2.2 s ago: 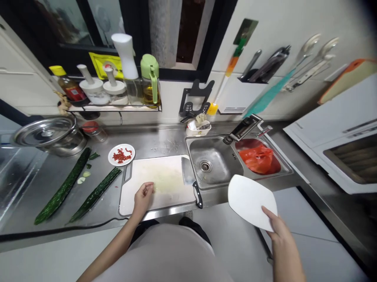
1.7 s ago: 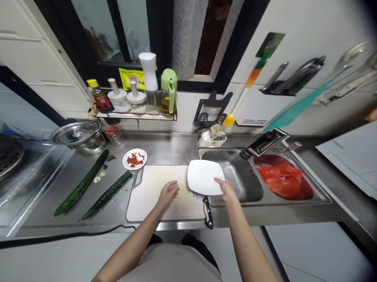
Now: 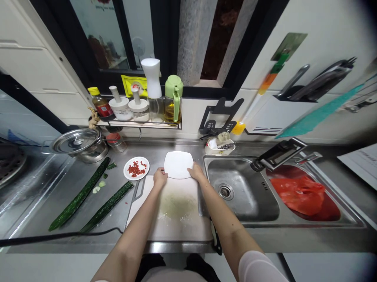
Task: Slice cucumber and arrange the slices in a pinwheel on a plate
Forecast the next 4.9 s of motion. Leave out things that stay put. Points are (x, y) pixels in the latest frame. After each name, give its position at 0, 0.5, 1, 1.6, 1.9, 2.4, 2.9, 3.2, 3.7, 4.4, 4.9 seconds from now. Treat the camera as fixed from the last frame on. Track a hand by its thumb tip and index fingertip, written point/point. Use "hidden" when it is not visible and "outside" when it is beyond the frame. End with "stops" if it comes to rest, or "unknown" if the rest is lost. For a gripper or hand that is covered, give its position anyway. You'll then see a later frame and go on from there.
cucumber with a cut end: (108, 205) (108, 205) (109, 202) (108, 202) (108, 203) (115, 203) (139, 214) (140, 214) (141, 218) stops
cleaver with black handle: (207, 211) (207, 211) (207, 211) (206, 212) (206, 212) (207, 213) (209, 216) (208, 216) (196, 213) (174, 213) (173, 213)
left hand: (165, 174)/(165, 169) (162, 177)/(159, 172) (118, 192)/(118, 186) (123, 194)/(120, 182) (121, 196)/(121, 184) (129, 199)/(131, 184) (153, 213)/(157, 198) (154, 213)/(158, 198) (162, 209)/(165, 203) stops
right hand: (189, 169)/(193, 164) (200, 176)/(202, 172) (207, 209)/(211, 206) (207, 213)/(212, 205) (205, 213)/(212, 208) (205, 214)/(214, 214) (208, 215)/(216, 214) (209, 215)/(212, 213) (195, 211)/(196, 208) (176, 217)/(175, 213) (175, 218)/(174, 215)

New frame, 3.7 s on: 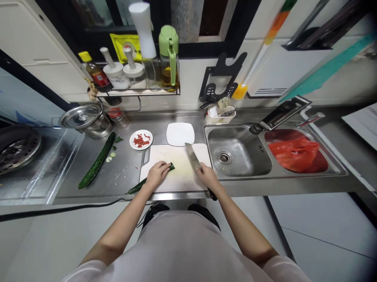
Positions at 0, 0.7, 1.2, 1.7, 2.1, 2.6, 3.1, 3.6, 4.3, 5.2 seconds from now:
cleaver with black handle: (198, 168) (179, 169) (178, 169) (181, 173) (179, 172) (179, 173) (180, 173) (178, 172) (175, 168) (178, 171)
right hand: (198, 168)/(198, 167) (181, 173)/(181, 172) (181, 174)/(180, 173) (184, 180)/(182, 177) (183, 179)/(180, 177) (184, 180)/(181, 177) (183, 180)/(180, 177) (182, 177)/(179, 175) (178, 171)/(175, 168) (182, 177)/(180, 175)

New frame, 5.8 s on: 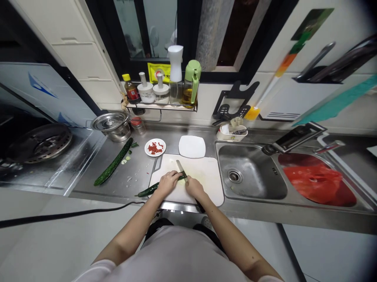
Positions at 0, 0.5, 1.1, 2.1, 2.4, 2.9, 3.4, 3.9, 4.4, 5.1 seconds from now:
cleaver with black handle: (186, 179) (195, 180) (202, 182) (206, 178) (206, 178) (205, 177) (198, 173) (189, 177) (187, 178) (188, 181)
thin cucumber slice: hidden hidden (187, 171) (167, 158) stops
left hand: (177, 177)/(183, 174) (177, 174)/(179, 169) (187, 171)/(186, 165) (164, 158)/(165, 156) (164, 157)/(166, 155) (164, 156)/(165, 155) (175, 172)/(176, 171) (180, 177)/(182, 174) stops
right hand: (188, 182)/(187, 179) (200, 186)/(196, 183) (202, 184)/(199, 175) (210, 184)/(209, 177) (209, 183)/(208, 177) (208, 183)/(207, 176) (200, 178)/(200, 177) (190, 182)/(190, 181) (190, 183)/(189, 182) (191, 188)/(190, 187)

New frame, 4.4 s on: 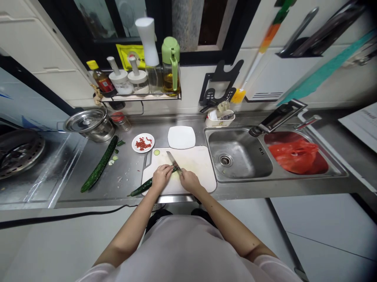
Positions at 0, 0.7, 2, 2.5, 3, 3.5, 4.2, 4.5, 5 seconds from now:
right hand: (182, 174)/(181, 173) (184, 179)/(183, 178) (181, 176)/(179, 175) (186, 181)/(183, 180) (183, 179)/(181, 177) (185, 182)/(183, 181) (183, 176)/(180, 175) (181, 173)/(178, 171) (185, 180)/(183, 180)

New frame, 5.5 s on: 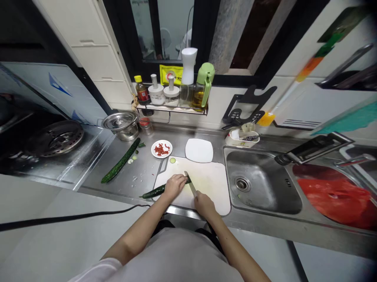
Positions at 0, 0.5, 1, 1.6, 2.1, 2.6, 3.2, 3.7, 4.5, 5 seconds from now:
cleaver with black handle: (194, 190) (189, 181) (196, 182) (199, 186) (200, 187) (203, 191) (209, 188) stops
thin cucumber slice: hidden hidden hidden (189, 174) (189, 176) (189, 181) (171, 163) stops
left hand: (186, 181)/(188, 179) (185, 181)/(188, 179) (185, 180)/(187, 179) (177, 178)/(178, 176) (187, 179)/(181, 167) (190, 182)/(190, 178) (168, 162)/(168, 160) (172, 160)/(173, 160) (173, 160)/(174, 160) (167, 157)/(167, 155)
right hand: (198, 197)/(195, 197) (192, 185)/(190, 183) (198, 185)/(196, 185) (201, 193)/(201, 185) (202, 195)/(203, 183) (206, 198)/(205, 187) (213, 197)/(212, 186) (213, 195)/(212, 186) (214, 194)/(213, 186) (212, 192)/(212, 185)

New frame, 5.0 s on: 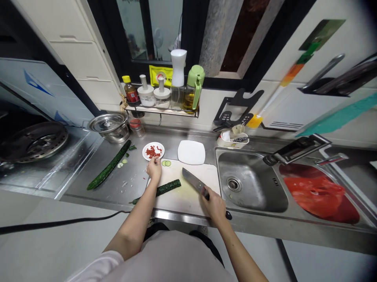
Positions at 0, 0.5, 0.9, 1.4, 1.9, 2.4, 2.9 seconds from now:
cleaver with black handle: (201, 188) (201, 185) (198, 186) (187, 186) (184, 187) (184, 188) (188, 198)
left hand: (158, 159)/(159, 157) (152, 169)/(152, 167) (175, 183)/(176, 181) (176, 184)/(178, 181) stops
right hand: (204, 194)/(204, 187) (203, 189)/(203, 186) (199, 189)/(198, 189) (189, 191)/(189, 191) (187, 192)/(186, 192) (187, 193)/(186, 193) (192, 204)/(190, 204)

